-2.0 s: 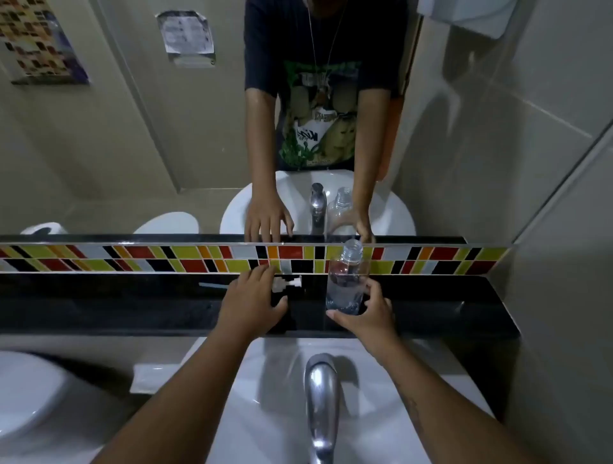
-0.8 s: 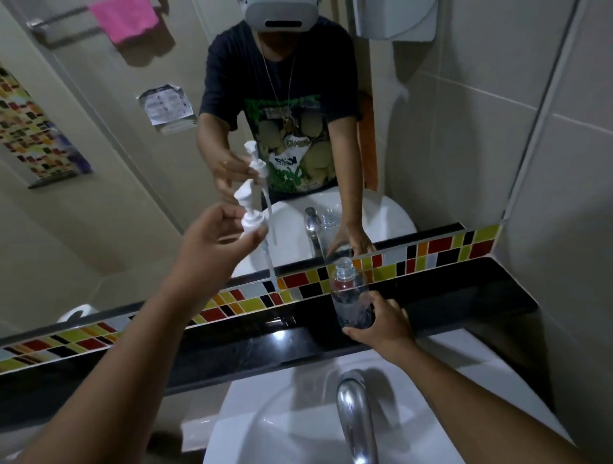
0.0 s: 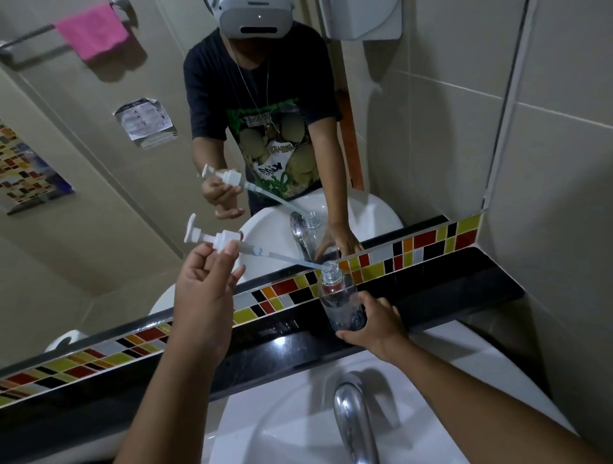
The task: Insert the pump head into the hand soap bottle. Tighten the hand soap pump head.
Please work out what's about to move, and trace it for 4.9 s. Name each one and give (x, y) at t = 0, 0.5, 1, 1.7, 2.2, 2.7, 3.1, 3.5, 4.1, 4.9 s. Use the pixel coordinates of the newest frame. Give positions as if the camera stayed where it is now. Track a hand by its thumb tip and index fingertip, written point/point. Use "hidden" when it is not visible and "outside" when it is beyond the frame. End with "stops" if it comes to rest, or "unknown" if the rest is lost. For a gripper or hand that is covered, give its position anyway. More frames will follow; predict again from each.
white soap pump head: (226, 241) (268, 225) (321, 248) (331, 260) (328, 262) (322, 259) (327, 264) stops
left hand: (229, 246)/(230, 238) (286, 230)/(272, 229) (327, 261)/(324, 250) (335, 275)/(330, 261) (334, 276)/(329, 265) (340, 270)/(327, 258) (353, 302)/(313, 254) (359, 331)/(313, 270) (358, 326)/(337, 289) (356, 325)/(332, 290)
right hand: (338, 335)/(352, 303) (336, 335)/(352, 305) (337, 335)/(352, 304) (337, 335)/(352, 304) (338, 336)/(351, 304) (332, 333)/(349, 301) (340, 341)/(355, 285) (366, 281)/(376, 235) (324, 279)/(318, 255) (318, 279)/(314, 256)

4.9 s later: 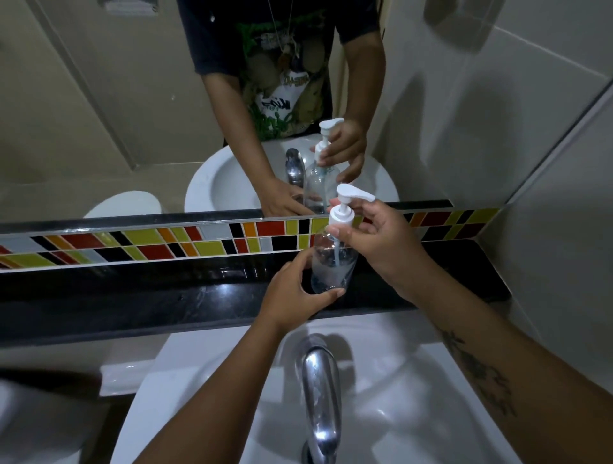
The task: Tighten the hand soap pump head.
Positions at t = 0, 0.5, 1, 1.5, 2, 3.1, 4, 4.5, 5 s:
right hand: (328, 228)/(330, 199) (334, 234)/(341, 188) (321, 235)/(340, 200) (332, 230)/(337, 206) (327, 237)/(343, 178) (319, 232)/(345, 209) (336, 226)/(336, 199) (333, 224)/(331, 202) (325, 224)/(336, 207)

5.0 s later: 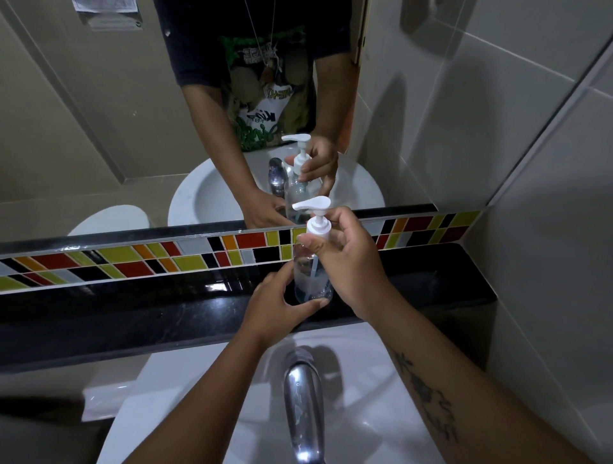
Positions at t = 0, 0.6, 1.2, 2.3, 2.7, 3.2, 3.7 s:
clear soap bottle: (313, 271) (313, 271) (315, 273) (315, 272) (314, 272) (314, 273) (287, 273)
left hand: (328, 297)/(311, 262) (329, 298)/(308, 262) (328, 301)/(308, 264) (327, 302)/(309, 261) (329, 303)/(310, 260) (330, 311)/(310, 262) (298, 308)/(283, 272)
right hand: (301, 236)/(312, 218) (305, 235)/(305, 212) (301, 254)/(315, 191) (322, 211)/(300, 211) (328, 217)/(296, 200) (358, 285)/(358, 260) (329, 300)/(333, 271)

